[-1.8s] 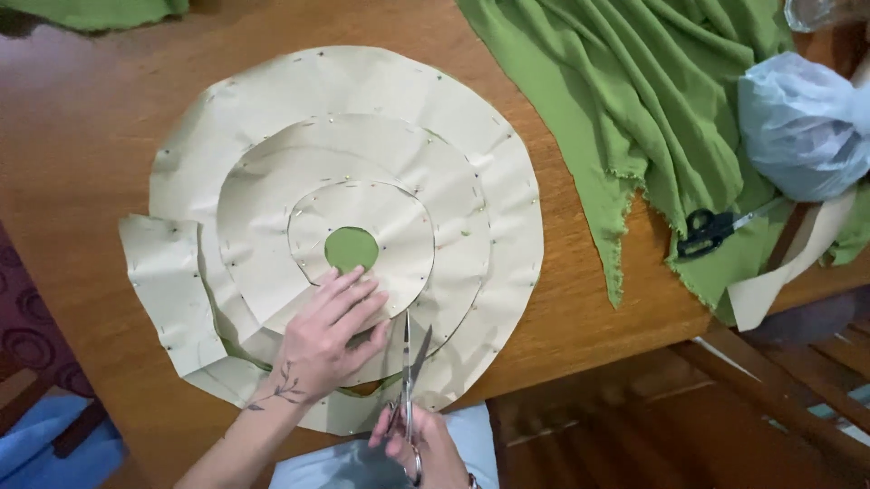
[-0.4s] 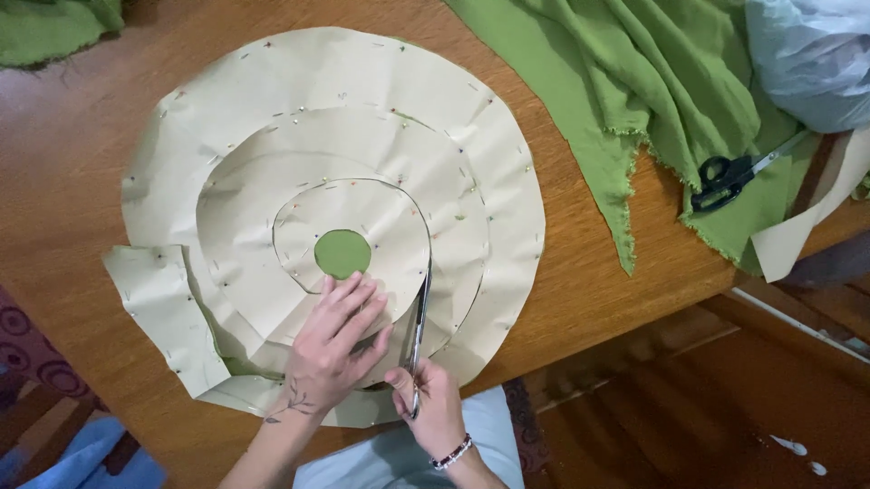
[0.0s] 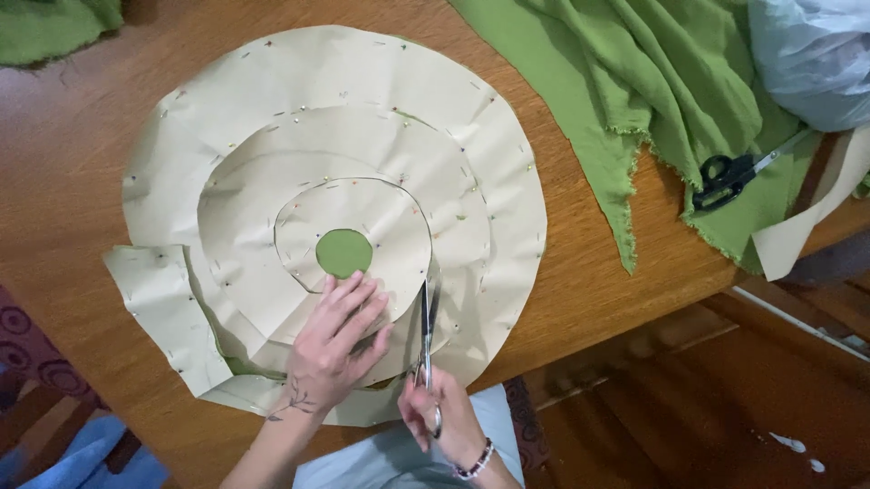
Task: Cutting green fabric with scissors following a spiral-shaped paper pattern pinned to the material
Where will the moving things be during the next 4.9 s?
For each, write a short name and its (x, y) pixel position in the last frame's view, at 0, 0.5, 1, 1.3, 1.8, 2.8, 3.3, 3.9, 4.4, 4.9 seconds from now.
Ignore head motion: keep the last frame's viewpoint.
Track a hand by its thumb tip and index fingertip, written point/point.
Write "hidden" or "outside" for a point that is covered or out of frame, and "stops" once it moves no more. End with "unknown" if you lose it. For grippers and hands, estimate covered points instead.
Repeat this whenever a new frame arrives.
silver scissors: (426, 360) (437, 328) (445, 322) (451, 314) (452, 288) (467, 274) (473, 265) (476, 237) (476, 220) (474, 199)
left hand: (389, 323)/(386, 300) (385, 323)/(381, 299) (387, 323)/(382, 300) (383, 322)/(380, 300) (376, 324)/(375, 310) (388, 317)/(378, 305) (377, 296)/(371, 293) (368, 288)/(363, 285) (360, 281)/(358, 283) (351, 283)/(352, 283)
right hand: (403, 382)/(407, 407) (424, 355)/(432, 373) (420, 346)/(433, 365) (429, 345)/(449, 363) (440, 328)/(467, 338) (456, 317)/(488, 325) (496, 311)/(500, 316) (479, 281)/(507, 275) (483, 271)/(523, 253) (498, 246)/(520, 223)

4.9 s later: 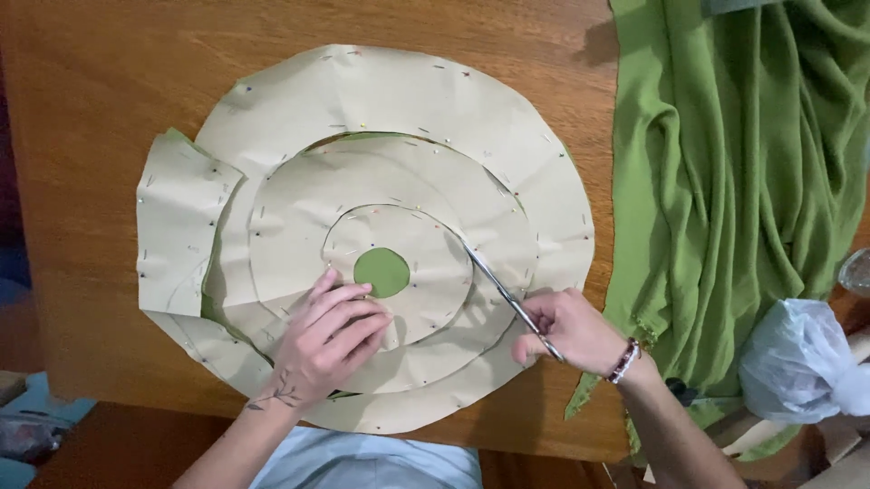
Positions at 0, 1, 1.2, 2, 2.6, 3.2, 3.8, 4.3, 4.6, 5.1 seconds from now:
silver scissors: (514, 303) (518, 281) (514, 272) (514, 254) (499, 235) (498, 222) (473, 201) (472, 189) (451, 178) (439, 168)
left hand: (384, 320)/(386, 322) (386, 334)/(376, 324) (376, 320)/(320, 269) (375, 309)/(318, 222) (357, 307)/(300, 186) (357, 307)/(293, 187) (359, 308)/(296, 189) (358, 306)/(295, 188) (358, 306)/(294, 187) (357, 306)/(287, 187)
right hand: (508, 356)/(538, 351) (529, 339)/(568, 313) (517, 329)/(566, 294) (526, 313)/(569, 268) (519, 290)/(560, 254) (525, 280)/(564, 222) (505, 245)/(540, 184) (505, 229)/(535, 170) (487, 218)/(518, 161) (480, 204)/(495, 135)

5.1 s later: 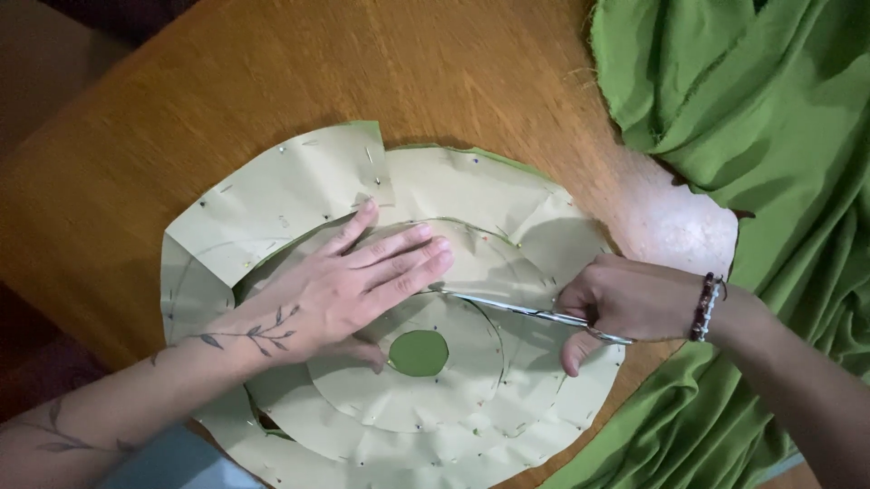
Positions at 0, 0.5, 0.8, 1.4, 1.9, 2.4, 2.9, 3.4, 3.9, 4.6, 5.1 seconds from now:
silver scissors: (541, 314) (540, 300) (530, 294) (527, 292) (528, 286) (564, 304) (432, 276) (538, 310) (504, 473) (514, 434) (479, 474)
spiral paper pattern pinned to green fabric: (402, 323) (402, 323) (402, 323) (402, 323) (402, 323) (402, 323) (394, 323) (410, 332) (389, 345) (383, 333) (418, 316)
left hand: (383, 371)/(443, 255) (382, 373)/(441, 256) (378, 374)/(439, 254) (378, 381)/(439, 256) (378, 381)/(440, 256) (377, 376)/(433, 278) outside/(363, 462) (223, 382)/(307, 413) (344, 232)/(426, 392) (279, 408)/(314, 323) (345, 349)/(454, 290)
right hand: (563, 376)/(607, 330) (568, 365)/(608, 305) (559, 359)/(593, 294) (554, 347)/(592, 284) (556, 339)/(589, 277) (597, 382)/(647, 318) (439, 306)/(465, 229) (517, 323)/(581, 309) (465, 458)/outside (491, 419)/(558, 433) (454, 456)/(474, 483)

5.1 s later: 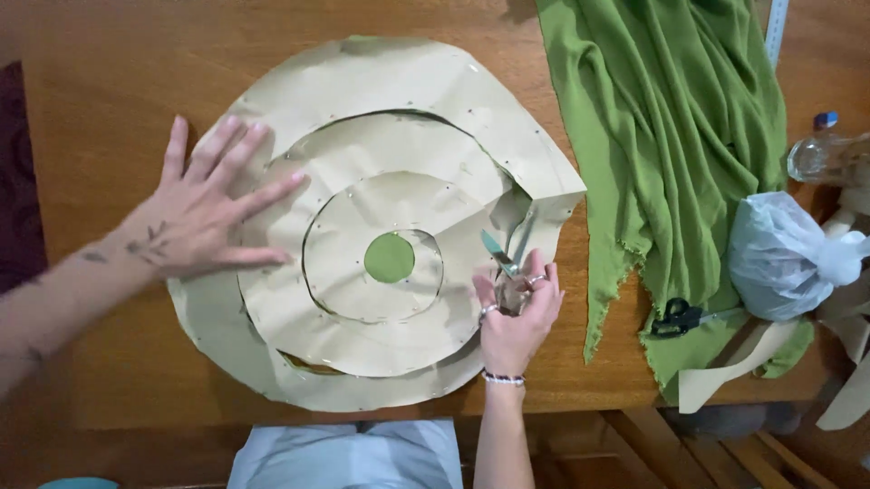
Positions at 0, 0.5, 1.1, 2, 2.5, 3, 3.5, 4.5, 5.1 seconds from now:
silver scissors: (510, 273) (430, 389) (423, 367) (445, 339) (445, 336) (453, 334) (461, 315) (472, 301) (474, 296)
left hand: (284, 267)/(304, 171) (417, 324)/(399, 295) (412, 299)/(405, 294) (425, 281)/(437, 253) (439, 288)/(460, 213) (439, 287)/(459, 211) (437, 284)/(452, 200) (428, 288)/(431, 190) (450, 333)/(426, 261)
right hand: (476, 279)/(517, 283) (416, 435)/(404, 442) (416, 407)/(392, 416) (432, 378)/(438, 395) (429, 372)/(443, 392) (439, 376)/(457, 387) (447, 359)/(475, 373) (464, 346)/(488, 350) (464, 339)/(487, 345)

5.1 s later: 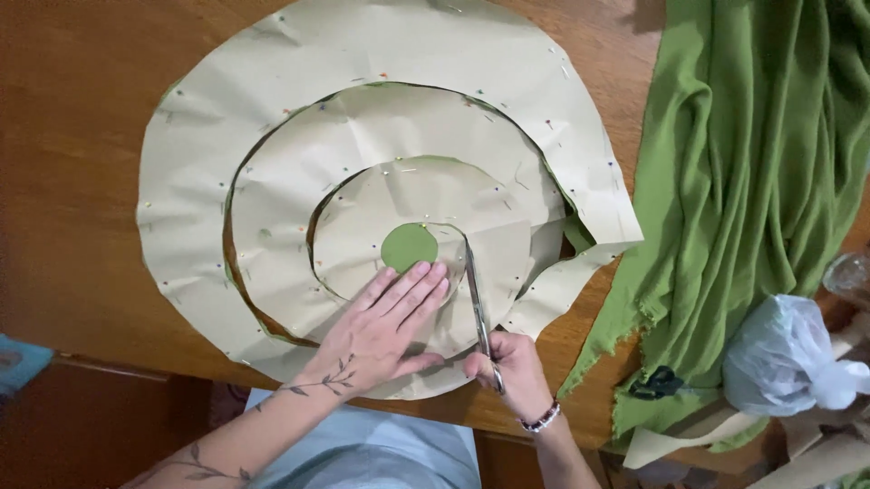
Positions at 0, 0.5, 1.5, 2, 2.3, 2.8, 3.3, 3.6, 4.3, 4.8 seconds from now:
silver scissors: (480, 318) (499, 315) (533, 272) (541, 254) (532, 242) (532, 226) (526, 215) (526, 207) (516, 186) (424, 66)
spiral paper pattern pinned to green fabric: (385, 204) (382, 205) (372, 212) (369, 213) (369, 213) (369, 213) (369, 213) (369, 213) (369, 213) (363, 206)
left hand: (449, 359)/(447, 280) (451, 356)/(446, 277) (444, 342)/(447, 280) (445, 322)/(442, 252) (444, 324)/(436, 243) (443, 320)/(437, 240) (444, 314)/(439, 242) (445, 315)/(439, 242) (445, 328)/(430, 250) (374, 347)/(286, 329)
right hand: (457, 360)/(478, 373) (491, 360)/(515, 372) (538, 326)/(570, 308) (556, 305)/(593, 276) (554, 287)/(596, 246) (559, 274)/(596, 238) (556, 255)/(594, 209) (556, 250)/(590, 203) (559, 224)/(582, 187) (423, 121)/(408, 38)

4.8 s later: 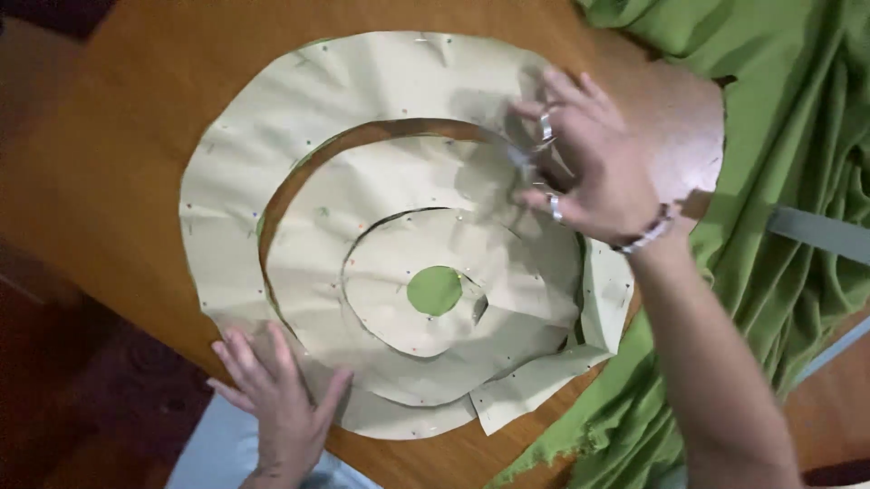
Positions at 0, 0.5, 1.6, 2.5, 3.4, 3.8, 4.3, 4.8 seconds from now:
silver scissors: (533, 163) (573, 325) (357, 425) (329, 353) (333, 347) (339, 349) (347, 373) (368, 361)
spiral paper pattern pinned to green fabric: (405, 242) (442, 263) (419, 258) (436, 254) stops
left hand: (348, 377)/(269, 323) (327, 265)/(364, 164) (368, 318)/(404, 284) (397, 281)/(389, 292) (393, 277)/(388, 286) (394, 276)/(388, 285) (394, 269)/(390, 278) (391, 269)/(385, 277)
right hand: (509, 204)/(531, 136) (546, 335)/(604, 315) (318, 460)/(287, 441) (300, 375)/(268, 384) (303, 362)/(261, 387) (307, 359)/(282, 382) (324, 422)/(295, 413) (337, 377)/(329, 410)

